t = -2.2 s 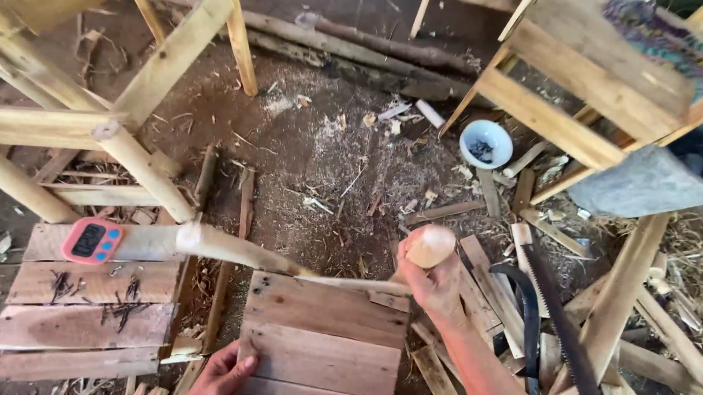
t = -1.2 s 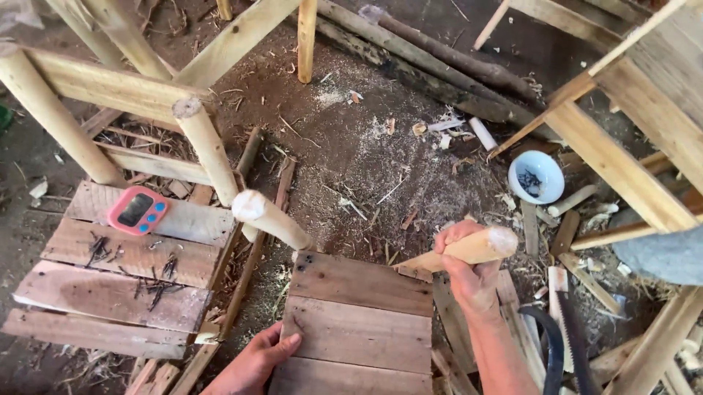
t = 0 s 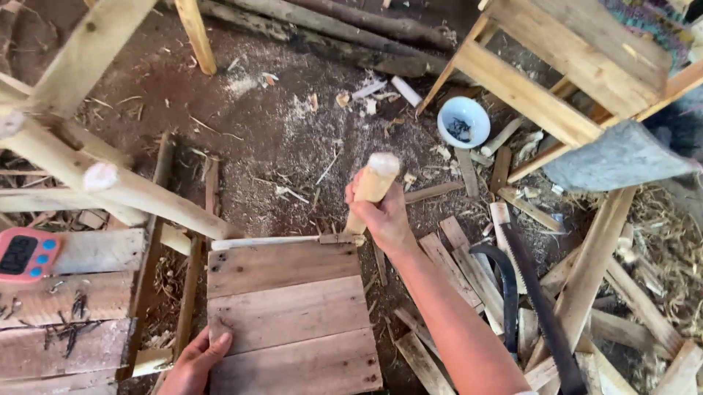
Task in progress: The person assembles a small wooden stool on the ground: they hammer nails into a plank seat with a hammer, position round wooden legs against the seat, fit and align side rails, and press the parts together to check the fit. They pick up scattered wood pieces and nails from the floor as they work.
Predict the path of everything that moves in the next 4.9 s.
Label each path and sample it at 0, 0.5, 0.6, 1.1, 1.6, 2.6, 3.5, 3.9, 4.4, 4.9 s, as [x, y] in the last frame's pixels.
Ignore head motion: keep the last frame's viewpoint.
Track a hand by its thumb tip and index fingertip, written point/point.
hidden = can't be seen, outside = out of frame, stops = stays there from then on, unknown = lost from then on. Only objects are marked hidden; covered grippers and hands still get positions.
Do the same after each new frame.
plank stool seat with two legs: [291, 320] [297, 314] [297, 308] [292, 315] [285, 320] [241, 333] [284, 310] [287, 309] [303, 306] [306, 295]
thick pale round wooden leg: [165, 204] [168, 196] [162, 195] [183, 196] [197, 205] [207, 214] [197, 195] stops
pinkish round wooden leg: [369, 195] [373, 190] [373, 184] [382, 202] [373, 207] [362, 220] [365, 189] stops
left hand: [226, 335]/[239, 322] [232, 317]/[222, 302] [212, 294]/[191, 268] [224, 231]/[203, 216] [232, 232]/[214, 226] [225, 224]/[211, 196] [213, 246]/[209, 240] [214, 246]/[209, 240] [200, 245]/[224, 237] [209, 247]/[221, 234]
right hand: [356, 204]/[354, 181] [355, 204]/[359, 176] [356, 204]/[357, 177] [350, 231]/[348, 217] [350, 235]/[354, 201] [378, 211]/[377, 195] [362, 233]/[354, 210] [359, 241]/[355, 217] [371, 241]/[376, 211] [383, 249]/[387, 227]

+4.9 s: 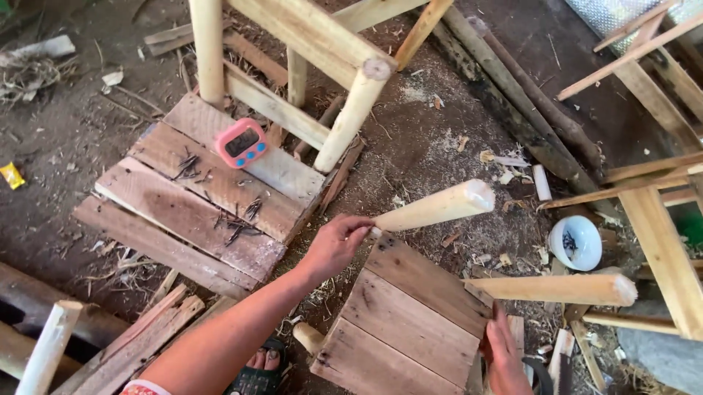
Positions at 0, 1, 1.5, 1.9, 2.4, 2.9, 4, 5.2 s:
plank stool seat with two legs: [404, 318] [388, 313] [400, 313] [404, 318] [397, 322] [400, 322] [411, 313] outside
thick pale round wooden leg: [431, 208] [431, 208] [431, 208] [431, 208] [431, 208] [431, 208] [431, 208] [420, 189]
pinkish round wooden leg: [549, 289] [549, 289] [549, 289] [549, 289] [549, 289] [549, 289] [549, 289] [534, 265]
left hand: [366, 229]/[373, 224] [376, 245]/[371, 212] [370, 244]/[357, 221] [380, 245]/[372, 212] [368, 247]/[366, 211] [392, 255]/[370, 210] [352, 243]/[348, 219] [403, 216]/[396, 206]
right hand: [490, 325]/[491, 304] [469, 327]/[470, 301] [491, 327]/[481, 296] [473, 305]/[483, 278] [484, 312]/[487, 283] [487, 306]/[492, 282] [503, 328]/[495, 306] outside

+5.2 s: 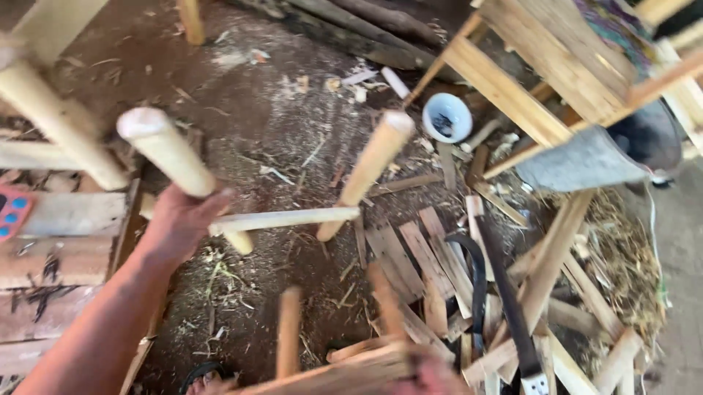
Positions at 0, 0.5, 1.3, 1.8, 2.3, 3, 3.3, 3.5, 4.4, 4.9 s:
plank stool seat with two legs: [335, 371] [493, 345] outside [534, 388] stops
thick pale round wooden leg: [185, 170] [246, 267] [245, 292] [279, 329] [260, 325] [227, 266] stops
pinkish round wooden leg: [365, 176] [394, 262] [341, 333] [365, 333] [350, 298] [337, 291] [337, 291] [335, 285] [348, 297] [324, 299]
flat rail with reddish face: [283, 218] [326, 266] [283, 313] [316, 331] [305, 303] [299, 305] [307, 301] [314, 297] [312, 309] [272, 329]
claw hammer: hidden hidden outside outside [418, 370] [384, 320] [387, 329] [384, 329] [365, 312] [404, 334]
left hand: [230, 199]/[226, 193] [270, 262]/[268, 247] [221, 327]/[231, 322] [255, 357]/[271, 357] [278, 347]/[275, 359] [266, 310]/[279, 280] [318, 305]/[335, 274] [301, 284]/[343, 255] [288, 338]/[311, 307] [344, 335]/[346, 327]
right hand: [399, 377]/[387, 348] [497, 394]/[512, 378] outside outside outside/[403, 383] [377, 325]/[380, 321] [382, 339]/[381, 336] [376, 348]/[378, 338] [356, 337]/[364, 320] [402, 350]/[401, 341]

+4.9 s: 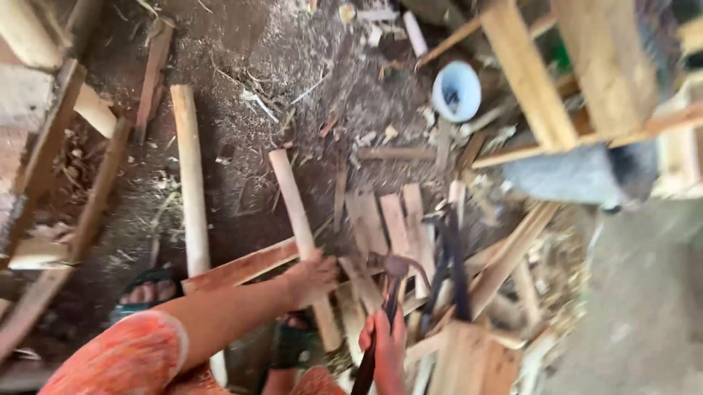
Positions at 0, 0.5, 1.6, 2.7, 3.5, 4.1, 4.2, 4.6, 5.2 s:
plank stool seat with two legs: [472, 360] [472, 360] [472, 360] [472, 360] [472, 360] [472, 360] [472, 360] [499, 377] [466, 357]
thick pale round wooden leg: [194, 214] [194, 214] [194, 214] [194, 214] [203, 180] [234, 182] [239, 182] [205, 187] [205, 187]
pinkish round wooden leg: [304, 247] [317, 217] [258, 266] [217, 252] [227, 245] [241, 224] [276, 227] stops
flat rail with reddish face: [242, 267] [376, 271] [320, 254] [333, 263] [350, 254] [443, 301] stops
claw hammer: [388, 302] [560, 374] [336, 307] [381, 366] hidden hidden hidden outside outside
left hand: [319, 287]/[322, 278] [347, 195]/[339, 177] [273, 208]/[268, 213] [234, 195]/[228, 203] [232, 224]/[193, 174] [249, 212]/[223, 157] [247, 218]/[226, 168] [164, 252]/[166, 225] [192, 292]/[202, 273]
right hand: [381, 316]/[381, 306] [486, 390]/[491, 364] [331, 328]/[333, 306] [371, 384]/[386, 358] [347, 246]/[344, 266] [335, 300]/[334, 283] [349, 303]/[348, 286] [503, 388]/[539, 383] [484, 380]/[484, 376]

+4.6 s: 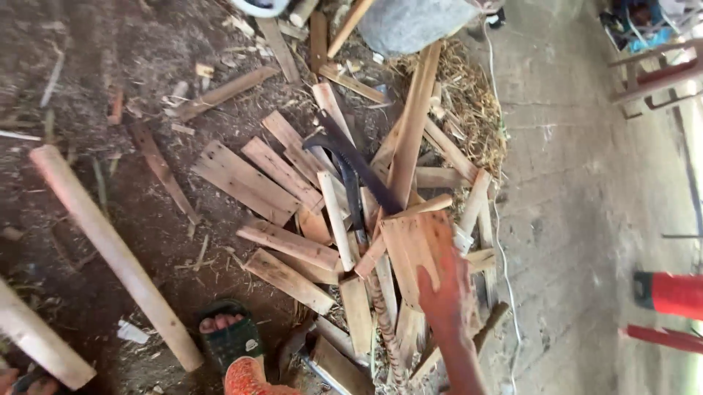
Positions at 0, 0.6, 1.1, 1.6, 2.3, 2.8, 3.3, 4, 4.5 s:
plank stool seat with two legs: [423, 261] [409, 272] outside [341, 296] outside outside hidden outside outside
left hand: [44, 358]/[25, 331] [85, 382]/[85, 358] [80, 390]/[81, 357] [83, 379]/[84, 359] [86, 359]/[63, 259] outside outside outside outside
right hand: [426, 270]/[453, 246] [427, 263]/[428, 258] [400, 299]/[413, 258] [336, 296]/[339, 291] [346, 206]/[341, 193] [288, 243]/[267, 250] [244, 270]/[224, 268] [22, 303]/[39, 326] [213, 298]/[195, 277]

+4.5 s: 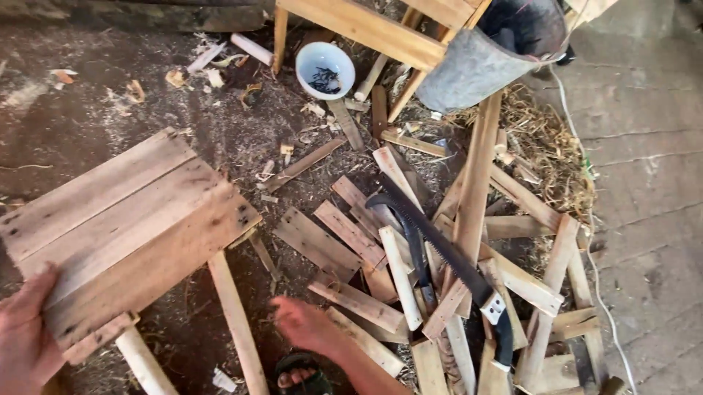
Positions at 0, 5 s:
plank stool seat with two legs: [130, 236] [164, 206]
left hand: [44, 269]/[66, 272] [157, 181]/[164, 194]
right hand: [287, 319]/[273, 301] [456, 331]/[455, 306]

